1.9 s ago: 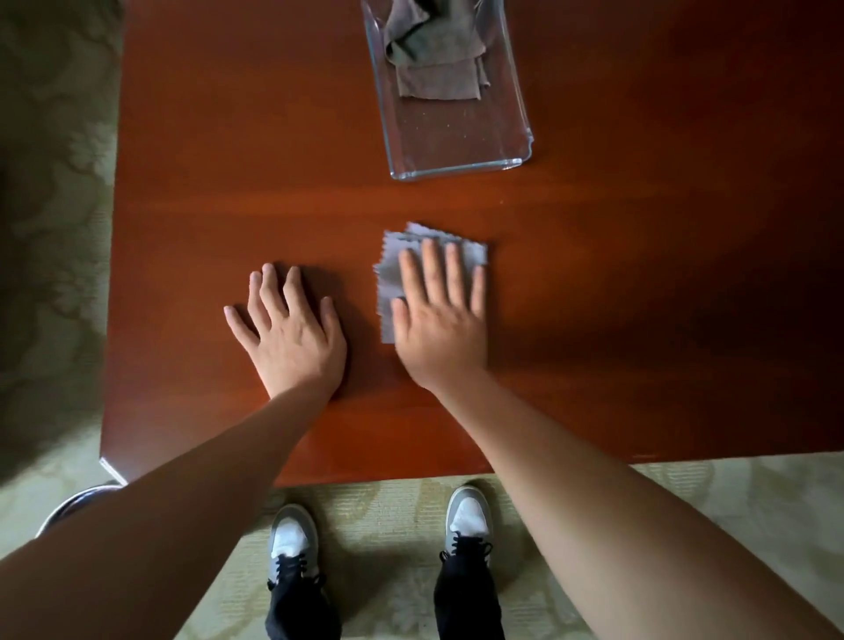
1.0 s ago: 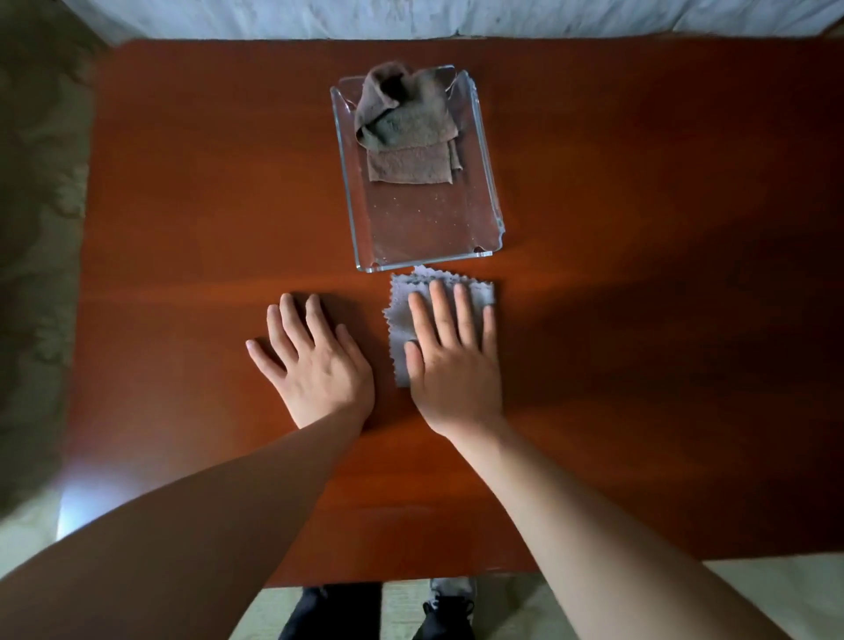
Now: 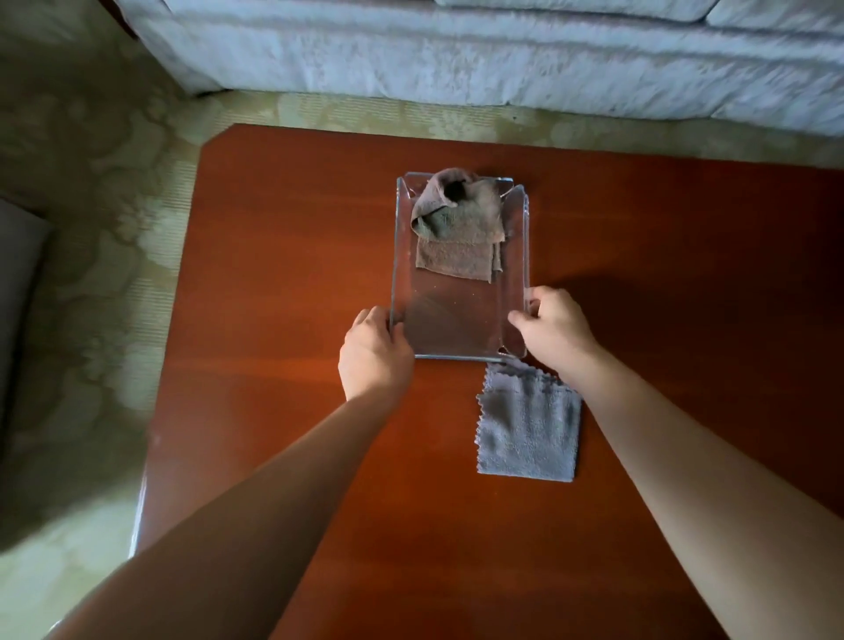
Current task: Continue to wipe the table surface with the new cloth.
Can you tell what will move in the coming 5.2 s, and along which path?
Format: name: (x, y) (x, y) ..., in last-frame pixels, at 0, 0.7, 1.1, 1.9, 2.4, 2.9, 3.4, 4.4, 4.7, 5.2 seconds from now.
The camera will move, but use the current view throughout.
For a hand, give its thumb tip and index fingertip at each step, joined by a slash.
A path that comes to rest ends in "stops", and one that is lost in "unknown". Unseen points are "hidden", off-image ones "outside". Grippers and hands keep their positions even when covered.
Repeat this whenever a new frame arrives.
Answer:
gray cloth with zigzag edges: (529, 422) (529, 422) (522, 414) (608, 296) (482, 192) (600, 158) (501, 169) (729, 175) (725, 210) (751, 281)
clear plastic tray with a brown rag: (462, 268) (282, 242) (262, 250) stops
left hand: (393, 326)/(394, 328) (212, 304)/(220, 303) (366, 387)/(365, 342) (447, 297)/(425, 267) (424, 277)/(386, 245) (439, 272)/(395, 242) (439, 273)/(397, 242) (541, 242)/(527, 209) (542, 242)/(523, 208) (510, 290)/(513, 263)
right hand: (513, 310)/(524, 295) (327, 278)/(352, 269) (522, 397)/(533, 371) (572, 308)/(604, 276) (440, 218)/(453, 179) (570, 184)/(588, 156) (455, 192)/(469, 155) (626, 198)/(642, 163) (622, 224)/(625, 188) (672, 275)/(690, 242)

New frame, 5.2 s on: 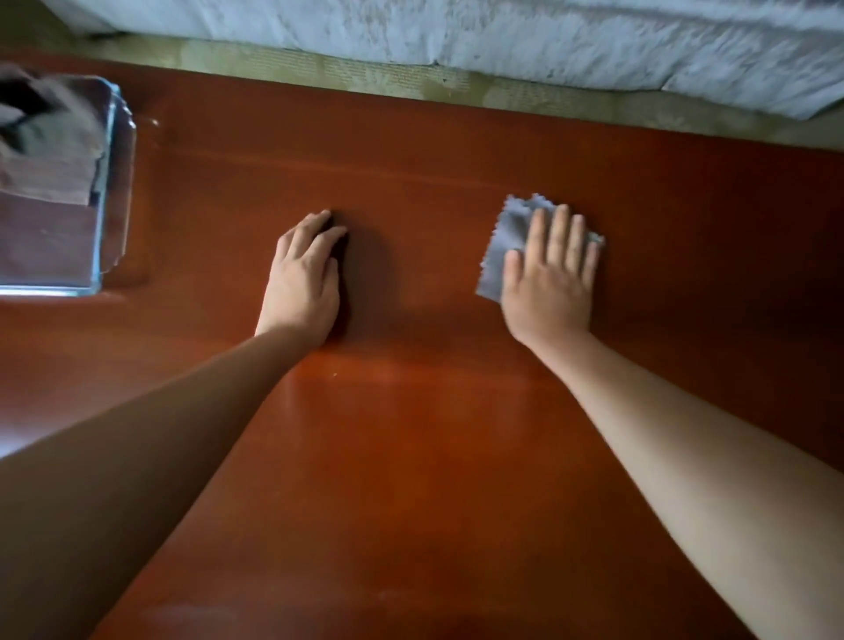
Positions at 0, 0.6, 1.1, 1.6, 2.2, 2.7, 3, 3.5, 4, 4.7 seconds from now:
gray cloth with zigzag edges: (538, 255) (498, 303) (320, 392) (569, 456) (358, 548) outside outside (595, 635) outside outside
left hand: (322, 260)/(334, 229) (271, 339)/(271, 297) (230, 354)/(249, 321) (310, 447)/(285, 403) (287, 452)/(288, 400) (322, 535)/(304, 482) (313, 552)/(305, 498) (487, 552)/(456, 498) (715, 523)/(694, 466) (778, 484)/(748, 429)
right hand: (512, 251)/(544, 214) (475, 307)/(500, 264) (286, 395)/(306, 338) (543, 459)/(566, 408) (326, 555)/(354, 488) outside/(458, 586) outside/(422, 592) outside/(584, 573) outside outside

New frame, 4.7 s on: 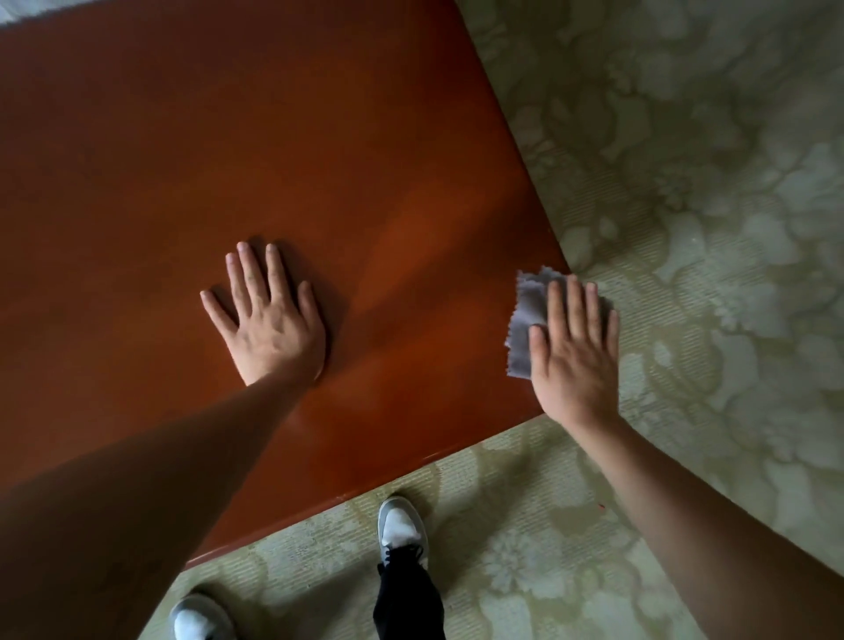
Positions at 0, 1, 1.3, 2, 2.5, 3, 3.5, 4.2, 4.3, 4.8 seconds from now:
gray cloth with zigzag edges: (558, 326) (307, 288) (415, 239) (276, 248) (442, 174) (373, 139) (364, 77) outside outside outside
left hand: (298, 284)/(261, 248) (55, 299)/(2, 283) (55, 302)/(3, 286) (138, 261)/(107, 230) (199, 141)/(168, 121) (201, 64)/(177, 49) (216, 70)/(184, 45) stops
right hand: (537, 324)/(561, 285) (292, 298)/(295, 248) (387, 238)/(427, 203) (250, 250)/(258, 206) (413, 170)/(443, 137) (352, 141)/(356, 102) (336, 76)/(359, 39) outside outside outside

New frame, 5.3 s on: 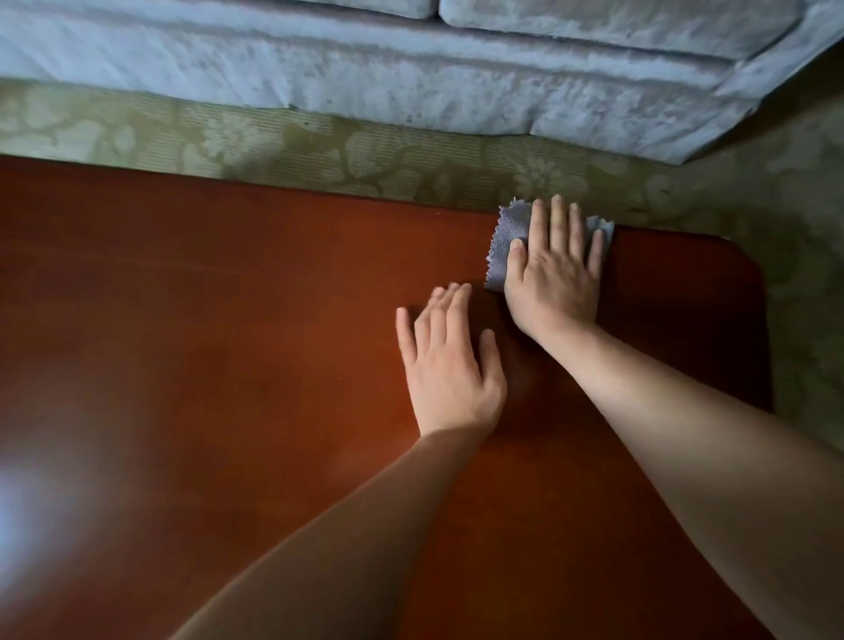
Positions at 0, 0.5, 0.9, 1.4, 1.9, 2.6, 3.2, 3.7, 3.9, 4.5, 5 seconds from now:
gray cloth with zigzag edges: (547, 251) (250, 242) (450, 289) (232, 257) (297, 314) (110, 459) (431, 584) outside outside outside outside
left hand: (485, 334)/(463, 288) (179, 351)/(153, 313) (178, 352)/(152, 313) (62, 397)/(41, 354) (58, 399)/(37, 357) outside (20, 549)/outside outside outside outside outside
right hand: (517, 242)/(542, 203) (212, 242)/(228, 188) (418, 285)/(454, 244) (195, 253)/(227, 206) (262, 317)/(297, 268) (64, 477)/(88, 408) (400, 587)/(436, 524) outside/(16, 628) outside outside outside

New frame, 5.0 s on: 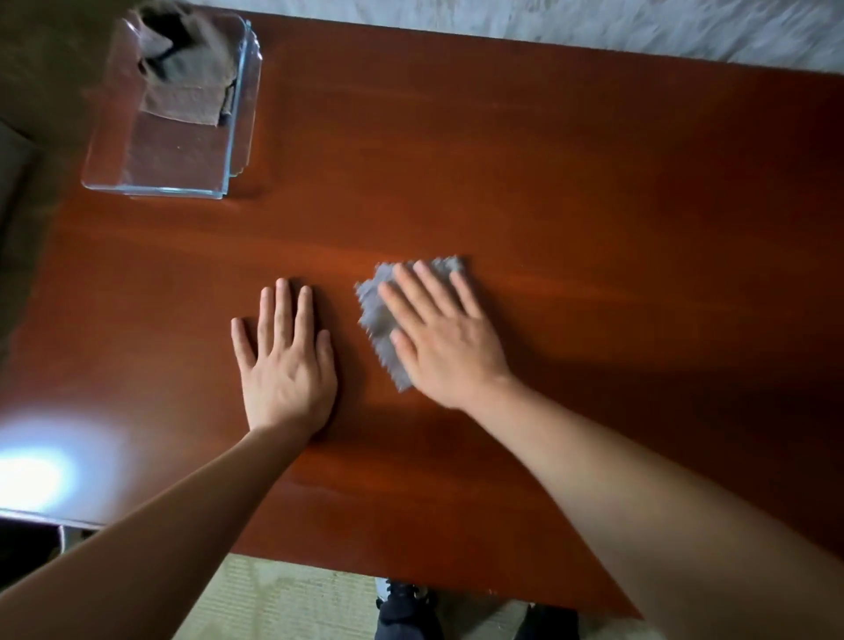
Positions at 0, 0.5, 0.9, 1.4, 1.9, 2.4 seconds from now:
gray cloth with zigzag edges: (419, 321) (588, 219) (457, 119) (533, 128) (350, 209) (296, 159)
left hand: (319, 333)/(297, 292) (378, 216)/(366, 176) (376, 215)/(358, 175) (377, 212)/(361, 174) (326, 217)/(284, 201) (260, 159)/(239, 157)
right hand: (398, 331)/(391, 282) (555, 217)/(585, 189) (434, 118)/(434, 80) (507, 125)/(528, 96) (396, 193)/(419, 172) (330, 175)/(340, 178)

